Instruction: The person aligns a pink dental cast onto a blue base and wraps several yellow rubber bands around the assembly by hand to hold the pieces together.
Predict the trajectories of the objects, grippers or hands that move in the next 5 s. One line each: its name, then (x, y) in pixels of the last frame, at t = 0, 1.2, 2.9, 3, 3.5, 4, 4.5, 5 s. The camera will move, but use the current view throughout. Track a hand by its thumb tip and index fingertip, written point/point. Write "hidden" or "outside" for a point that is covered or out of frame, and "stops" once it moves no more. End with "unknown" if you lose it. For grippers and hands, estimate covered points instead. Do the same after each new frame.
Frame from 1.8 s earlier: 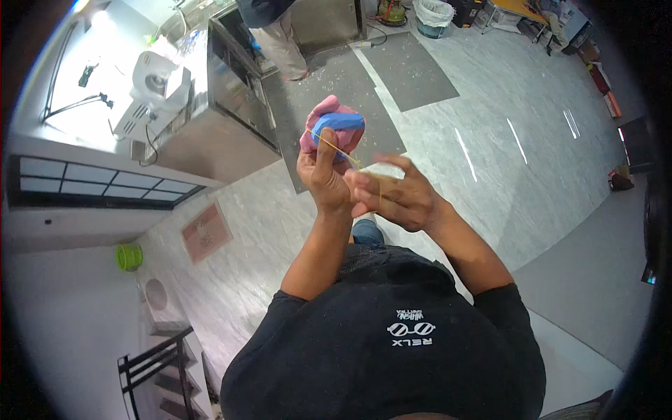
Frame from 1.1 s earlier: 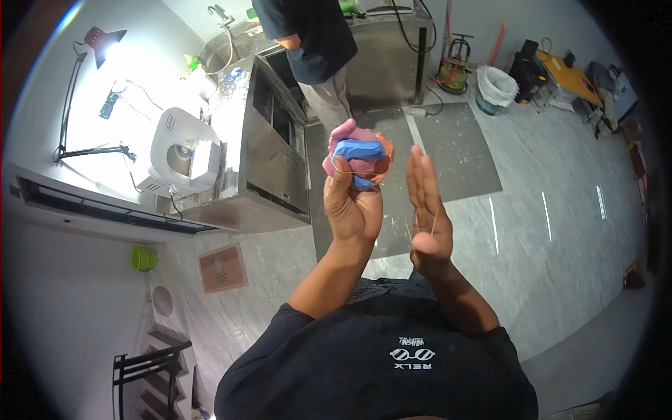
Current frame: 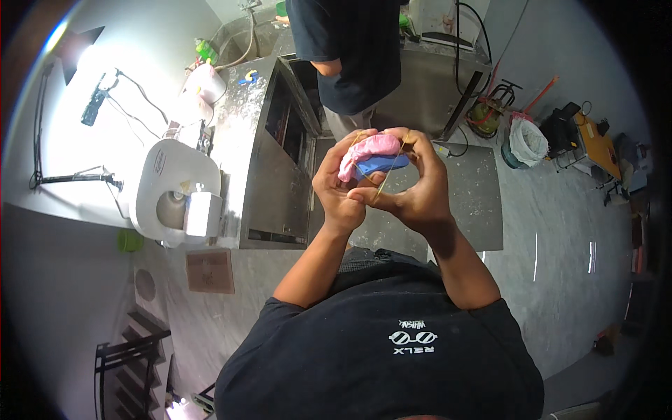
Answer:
pink dental cast assembly with blue base: (373, 157) (361, 157) (430, 160) (433, 158) (508, 229) (510, 244) (432, 251) (258, 242)
yellow rubber band: (384, 176) (362, 160) hidden hidden (502, 227) (496, 247) hidden hidden
left hand: (381, 173)/(363, 136) (367, 175)/(358, 136) (415, 147)/(434, 135) (418, 146)/(436, 132) (509, 237)/(509, 214) (499, 228)/(516, 219) (404, 247)/(437, 233) (246, 248)/(265, 226)
right hand: (353, 203)/(386, 139) (330, 187)/(372, 126) (447, 223)/(462, 207) (456, 228)/(468, 215) (523, 265)/(534, 258) (528, 262)/(524, 239) (450, 262)/(448, 253) (306, 198)/(305, 194)

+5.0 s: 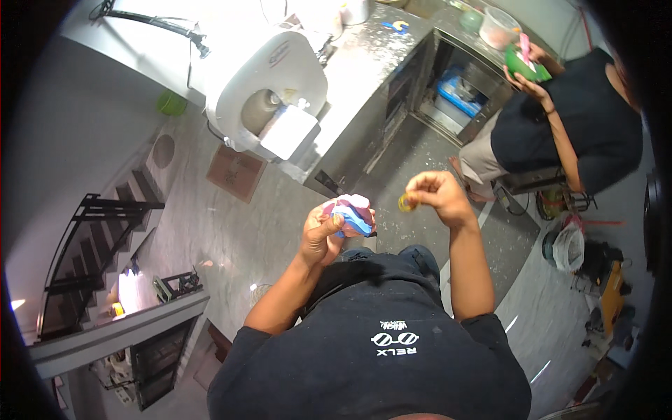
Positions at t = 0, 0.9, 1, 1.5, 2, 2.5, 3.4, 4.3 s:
pink dental cast assembly with blue base: (352, 215) (346, 86) (347, 84) (355, 77) (344, 88) (342, 100) (344, 89) (360, 89)
yellow rubber band: hidden hidden (347, 89) (347, 82) (345, 94) (344, 106) (343, 92) (355, 95)
yellow rubber band: (405, 202) (343, 75) stops
left hand: (342, 217)/(363, 201) (370, 99)/(325, 78) (369, 93)/(330, 74) (367, 86)/(336, 70) (360, 97)/(324, 80) (362, 109)/(326, 92) (360, 103)/(310, 82) (372, 92)/(342, 66)
right hand: (410, 197)/(410, 192) (352, 76)/(346, 69) (368, 83)/(341, 62) (367, 77)/(342, 58) (360, 93)/(327, 73) (364, 106)/(329, 85) (363, 102)/(335, 80) (372, 90)/(346, 66)

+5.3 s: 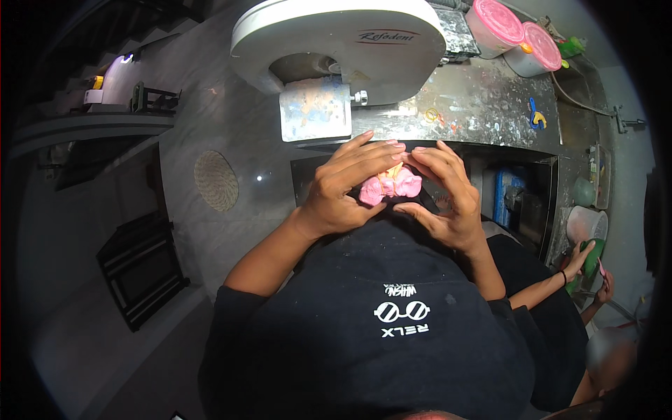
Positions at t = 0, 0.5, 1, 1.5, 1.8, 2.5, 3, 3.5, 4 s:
pink dental cast assembly with blue base: (391, 185) (386, 187) (382, 177) (375, 163) (370, 165) (372, 186) (375, 189) (368, 175) (358, 180)
yellow rubber band: (393, 184) (387, 187) (381, 177) (370, 165) (365, 168) hidden hidden hidden hidden
left hand: (390, 198)/(403, 159) (390, 199)/(395, 161) (388, 194)/(390, 155) (386, 183)/(383, 149) (381, 183)/(374, 148) (373, 197)/(373, 162) (376, 200)/(380, 166) (369, 188)/(372, 158) (361, 192)/(361, 161)
right hand: (400, 208)/(414, 154) (397, 207)/(401, 168) (399, 199)/(407, 157) (402, 184)/(408, 145) (421, 172)/(429, 138) (441, 130)/(445, 122) (444, 137)/(448, 128) (444, 144)/(448, 134) (436, 115)/(441, 111)

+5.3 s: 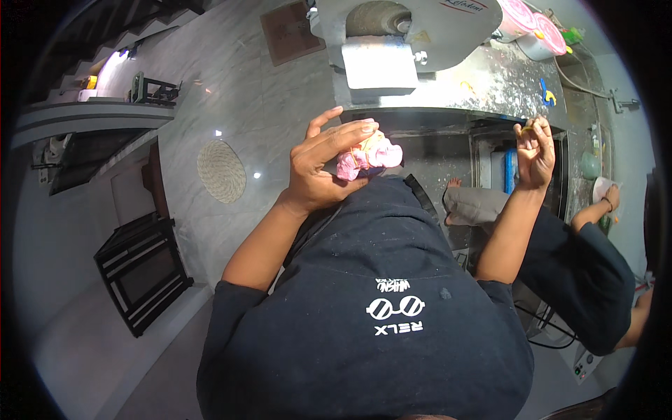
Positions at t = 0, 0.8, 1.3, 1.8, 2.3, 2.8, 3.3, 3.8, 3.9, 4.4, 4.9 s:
pink dental cast assembly with blue base: (370, 156) (340, 194) (373, 216) (371, 220) (371, 217) (362, 143) (377, 80) (373, 102) (378, 116) (386, 139) (396, 132)
yellow rubber band: (528, 128) (470, 216) (427, 242) (376, 216) (386, 197) (383, 179) (410, 154) (406, 152) (406, 157) (397, 159) (400, 155)
left hand: (373, 174)/(373, 136) (344, 208)/(352, 180) (370, 230)/(389, 205) (375, 232)/(390, 215) (367, 234)/(387, 205) (349, 145)/(373, 111) (340, 58)/(379, 57) (352, 100)/(380, 62) (360, 121)/(389, 81) (373, 159)/(393, 116) (398, 149)/(409, 120)
right hand: (536, 129)/(536, 118) (453, 223)/(470, 214) (394, 263)/(436, 220) (363, 247)/(380, 208) (371, 239)/(392, 197) (374, 217)/(389, 224) (448, 228)/(457, 213) (355, 164)/(419, 108) (350, 162)/(415, 111) (350, 164)/(417, 132) (348, 164)/(427, 129)

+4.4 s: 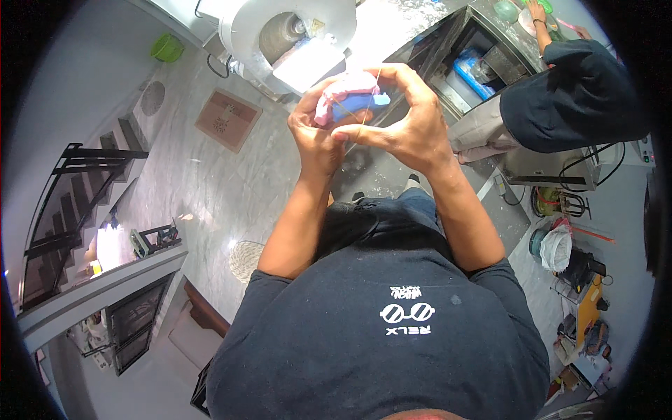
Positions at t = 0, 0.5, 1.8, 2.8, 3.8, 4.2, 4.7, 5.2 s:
pink dental cast assembly with blue base: (351, 99) (354, 93) (347, 110) (341, 107) (348, 107) (357, 104) (360, 104) (368, 108)
yellow rubber band: (370, 103) (369, 100) (331, 111) (322, 110) (340, 110) (349, 105) (358, 106) (370, 110)
left hand: (353, 117)/(341, 83) (365, 101)/(355, 78) (336, 111)/(353, 92) (315, 103)/(333, 83) (350, 115)/(349, 93) (357, 109)/(352, 89) (368, 115)/(349, 87) (380, 127)/(363, 84)
right hand: (342, 135)/(364, 74) (341, 139)/(368, 66) (345, 145)/(378, 104) (333, 130)/(373, 106) (365, 123)/(365, 99) (378, 111)/(376, 89) (375, 114)/(375, 88) (381, 124)/(382, 87)

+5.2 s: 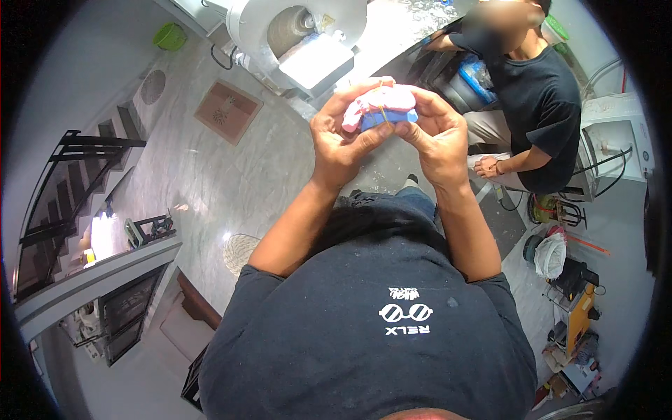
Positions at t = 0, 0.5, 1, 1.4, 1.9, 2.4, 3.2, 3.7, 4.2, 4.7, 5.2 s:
pink dental cast assembly with blue base: (381, 109) (391, 104) (405, 112) (403, 125) (389, 127) (384, 129) (390, 178) (395, 173) (392, 170) (388, 167) (379, 165)
yellow rubber band: (383, 111) (400, 109) (416, 109) hidden hidden hidden (411, 172) (419, 167) hidden hidden hidden
left hand: (393, 129)/(378, 84) (401, 135)/(391, 75) (418, 148)/(411, 82) (409, 158)/(400, 92) (403, 160)/(390, 95) (397, 164)/(385, 97) (390, 181)/(390, 144) (405, 193)/(397, 128) (406, 212)/(401, 139) (403, 205)/(398, 138) (384, 205)/(387, 134)
right hand: (393, 126)/(396, 89) (404, 128)/(411, 80) (420, 133)/(420, 78) (414, 146)/(410, 92) (406, 150)/(402, 92) (391, 154)/(396, 100) (400, 186)/(399, 143) (397, 190)/(406, 145) (399, 195)/(408, 141) (398, 191)/(407, 142) (394, 190)/(399, 142)

